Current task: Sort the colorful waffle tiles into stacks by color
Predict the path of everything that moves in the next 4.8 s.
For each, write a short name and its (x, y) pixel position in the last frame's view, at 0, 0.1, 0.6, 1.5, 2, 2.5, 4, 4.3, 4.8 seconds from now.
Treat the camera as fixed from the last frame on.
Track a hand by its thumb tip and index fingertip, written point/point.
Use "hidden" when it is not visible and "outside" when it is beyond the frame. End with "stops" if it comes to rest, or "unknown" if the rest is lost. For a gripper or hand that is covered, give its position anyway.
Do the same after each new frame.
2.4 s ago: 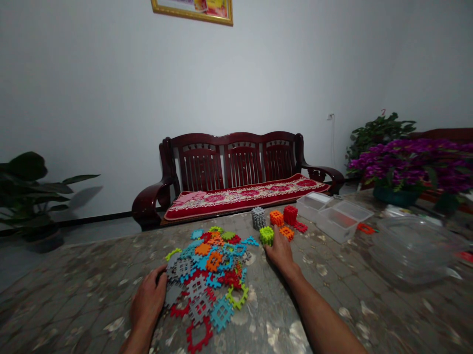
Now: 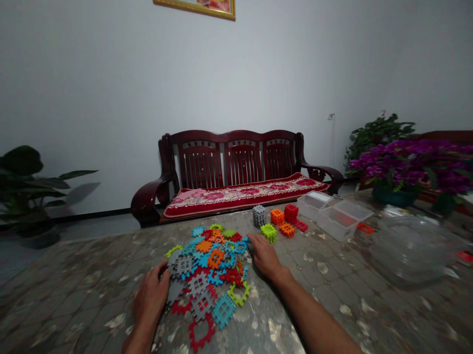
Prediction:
orange waffle tile: (216, 259) (216, 259) (216, 259) (216, 259) (216, 259) (216, 259) (238, 255) (240, 256) (235, 269)
left hand: (164, 267)/(167, 262) (165, 267)/(168, 262) (172, 267)/(173, 259) (180, 267)/(180, 256) (180, 265)/(181, 256) stops
right hand: (256, 251)/(245, 237) (254, 251)/(244, 238) (253, 250)/(240, 240) (206, 235)/(208, 230) (210, 238)/(204, 233) (242, 244)/(235, 240) (236, 256)/(229, 252) (237, 255)/(229, 248) (251, 242)/(245, 230)

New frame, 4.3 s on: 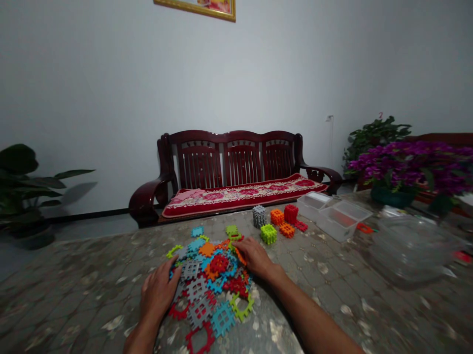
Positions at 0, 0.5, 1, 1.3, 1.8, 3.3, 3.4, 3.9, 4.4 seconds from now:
orange waffle tile: (240, 256) (226, 278) stops
right hand: (237, 256)/(229, 249) (251, 242)/(245, 230) (248, 249)/(245, 236) (247, 250)/(243, 237) (249, 248)/(242, 235) (248, 230)/(245, 232) (250, 233)/(246, 231) (250, 237)/(244, 231) (249, 241)/(243, 239)

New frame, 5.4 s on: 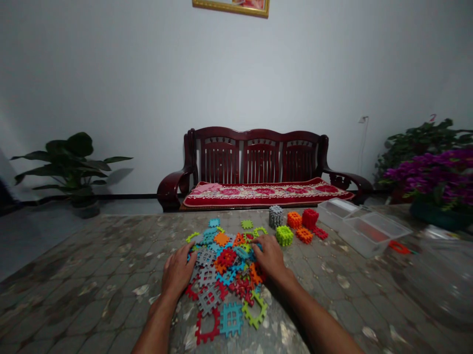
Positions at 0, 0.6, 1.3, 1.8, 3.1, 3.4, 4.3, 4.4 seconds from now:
lime green waffle tile: hidden hidden hidden hidden (256, 247) (256, 247) (283, 228) (283, 229)
right hand: (253, 246)/(250, 245) (252, 249)/(250, 247) (248, 250)/(248, 247) (252, 249)/(248, 247) (261, 248)/(256, 240) (259, 256)/(254, 239) (280, 233)/(288, 220) (281, 233)/(288, 220)

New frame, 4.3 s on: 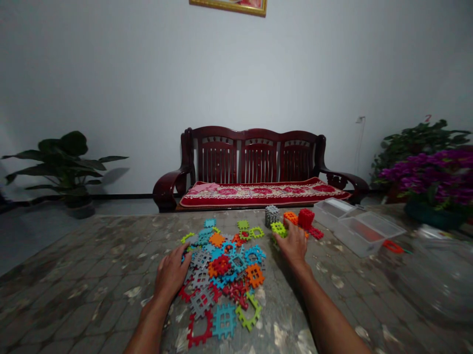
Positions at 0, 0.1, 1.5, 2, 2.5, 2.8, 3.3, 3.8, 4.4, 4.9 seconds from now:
pile of colorful waffle tiles: (221, 273) (221, 273) (219, 274) (220, 273) (216, 266) (216, 262) (221, 267) (224, 270) (230, 273) (228, 277)
left hand: (187, 252)/(189, 245) (186, 252)/(190, 244) (187, 252)/(190, 244) (190, 251)/(191, 243) (249, 346)/(259, 285) (260, 303)/(265, 272) (214, 224)/(208, 218) (221, 232)/(220, 231) (249, 229)/(245, 223) (246, 264)/(249, 243)
right hand: (276, 232)/(284, 220) (276, 232)/(284, 220) (235, 273)/(234, 248) (244, 255)/(241, 245) (256, 241)/(250, 242) (256, 240)/(250, 242) (253, 246)/(249, 241) (250, 248)/(246, 245) (251, 246)/(250, 238) (253, 244)/(251, 236)

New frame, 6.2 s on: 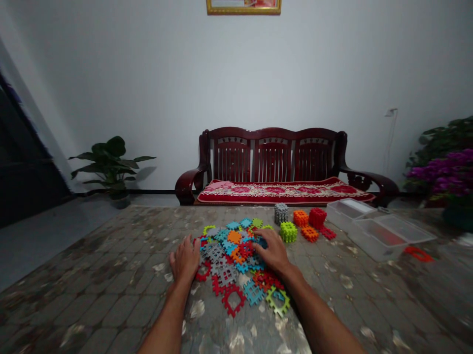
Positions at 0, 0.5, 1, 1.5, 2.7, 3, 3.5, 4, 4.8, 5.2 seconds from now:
red waffle tile: hidden hidden (245, 245) (256, 233) (297, 255) (329, 232) (328, 231) (326, 234) stops
right hand: (254, 244)/(252, 234) (246, 253)/(242, 239) (246, 251)/(243, 247) (262, 235)/(256, 235) (300, 260)/(298, 244) (324, 235)/(331, 226) (325, 234)/(333, 226) (323, 236)/(329, 237) (298, 239)/(296, 243) (273, 316)/(255, 260)

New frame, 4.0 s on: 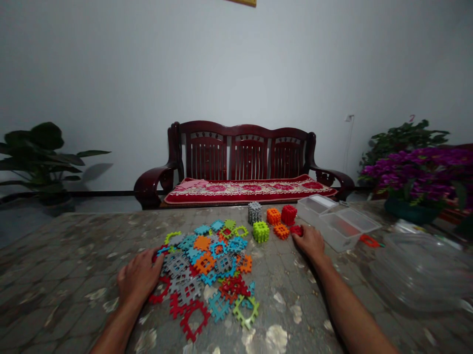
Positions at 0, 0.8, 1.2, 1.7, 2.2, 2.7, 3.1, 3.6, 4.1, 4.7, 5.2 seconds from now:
pile of colorful waffle tiles: (205, 268) (205, 268) (203, 269) (204, 263) (201, 259) (202, 253) stops
red open-frame tile: (195, 320) (195, 320) (195, 320) (195, 320) (193, 321) (211, 273) (210, 277) (214, 280) (213, 281) (215, 281) (233, 248)
left hand: (160, 253)/(159, 249) (160, 253)/(160, 249) (160, 254)/(161, 249) (160, 253)/(162, 247) (161, 252)/(165, 245) (156, 248)/(167, 242) (152, 248)/(159, 241) (156, 250)/(161, 243) (159, 250)/(162, 244) (159, 251)/(165, 246) (160, 251)/(166, 246)
right hand: (294, 232)/(299, 233) (270, 239)/(269, 243) (240, 330)/(224, 268) (224, 306)/(215, 263) (186, 353)/(185, 285) (209, 281)/(209, 263) (210, 291)/(216, 288) (215, 293)/(221, 282) (217, 291)/(220, 289) (222, 290)/(220, 283) (234, 252)/(238, 246)

